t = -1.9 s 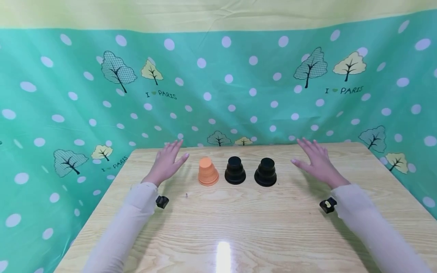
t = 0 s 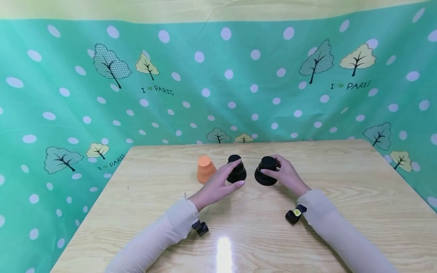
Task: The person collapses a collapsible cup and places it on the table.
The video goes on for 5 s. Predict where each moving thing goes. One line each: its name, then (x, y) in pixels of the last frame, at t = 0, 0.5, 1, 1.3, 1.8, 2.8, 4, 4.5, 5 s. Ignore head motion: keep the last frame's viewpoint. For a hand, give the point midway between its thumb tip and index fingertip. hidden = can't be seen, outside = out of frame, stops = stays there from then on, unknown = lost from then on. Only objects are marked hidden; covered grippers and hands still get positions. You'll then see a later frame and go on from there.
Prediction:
black collapsible cup: (266, 171) (264, 171) (259, 175) (255, 178) (248, 184) (239, 188) (239, 182) stops
left hand: (240, 171) (243, 171) (243, 169) (241, 169) (239, 170) (233, 177) (235, 170) stops
right hand: (263, 165) (260, 165) (255, 170) (249, 176) (243, 187) (236, 201) (243, 174) stops

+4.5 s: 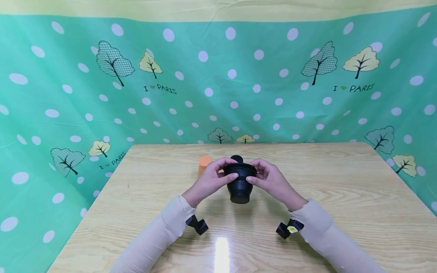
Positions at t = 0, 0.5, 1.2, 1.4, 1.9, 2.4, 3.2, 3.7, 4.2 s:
black collapsible cup: (240, 181) (239, 182) (239, 181) (239, 181) (240, 179) (246, 174) (244, 172) (242, 173) (237, 169)
left hand: (236, 170) (235, 171) (235, 170) (236, 169) (236, 167) (233, 167) (235, 167) (231, 166) (226, 162)
right hand: (244, 174) (243, 175) (242, 173) (243, 173) (243, 170) (249, 163) (249, 164) (248, 168) (246, 170)

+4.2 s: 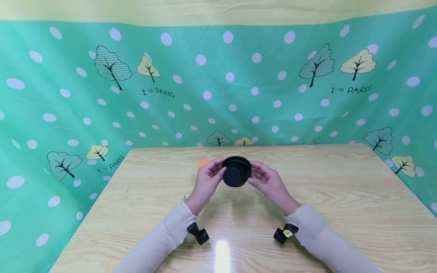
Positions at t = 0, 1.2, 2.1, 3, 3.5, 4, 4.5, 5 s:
black collapsible cup: (236, 171) (242, 184) (242, 185) (241, 180) (240, 181) (238, 183) (238, 190) (241, 187)
left hand: (224, 165) (234, 173) (232, 172) (232, 172) (232, 173) (232, 174) (236, 180) (233, 174)
right hand: (245, 172) (245, 174) (245, 179) (246, 173) (245, 174) (244, 177) (240, 184) (243, 180)

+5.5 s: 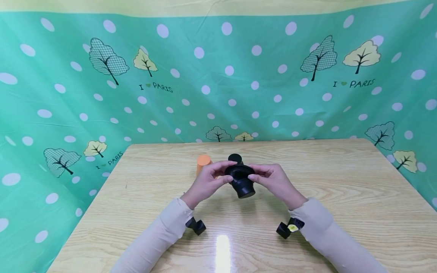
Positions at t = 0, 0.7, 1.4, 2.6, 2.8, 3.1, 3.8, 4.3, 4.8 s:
left hand: (233, 171) (233, 171) (233, 173) (236, 182) (234, 179) (234, 178) (233, 182) stops
right hand: (245, 172) (243, 173) (243, 174) (242, 176) (242, 177) (242, 178) (241, 182) stops

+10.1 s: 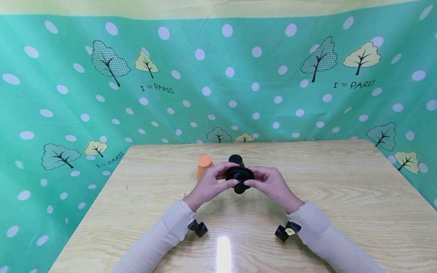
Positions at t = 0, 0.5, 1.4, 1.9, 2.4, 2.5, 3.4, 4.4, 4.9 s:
black collapsible cup: (240, 179) (239, 182) (244, 171) (240, 176) (240, 177) (240, 178) (240, 183) (241, 176) (240, 177)
right hand: (242, 178) (241, 180) (248, 171) (245, 175) (243, 175) (243, 176) (241, 183) (246, 174) (244, 175)

